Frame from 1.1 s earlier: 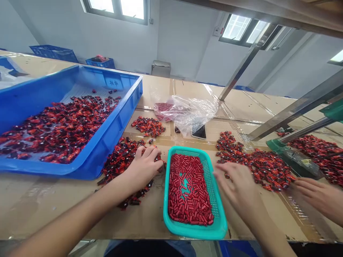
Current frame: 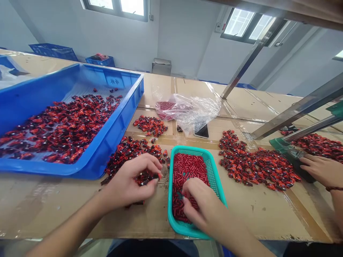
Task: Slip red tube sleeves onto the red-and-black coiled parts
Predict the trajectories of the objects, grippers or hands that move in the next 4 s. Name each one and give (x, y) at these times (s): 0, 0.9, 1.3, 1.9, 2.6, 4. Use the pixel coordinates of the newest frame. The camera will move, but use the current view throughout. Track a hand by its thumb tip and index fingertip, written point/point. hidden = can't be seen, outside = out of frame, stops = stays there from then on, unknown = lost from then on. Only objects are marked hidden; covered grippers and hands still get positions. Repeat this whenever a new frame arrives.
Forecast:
red-and-black coiled part: (160, 176) (168, 228) (173, 231) (184, 238) (220, 170) hidden
left hand: (154, 175)/(158, 178) (152, 231)/(170, 249) unknown
right hand: (187, 196)/(187, 204) (172, 225)/(180, 241) outside (190, 242)/(182, 248) (191, 190)/(189, 183) (176, 216)/(175, 213)

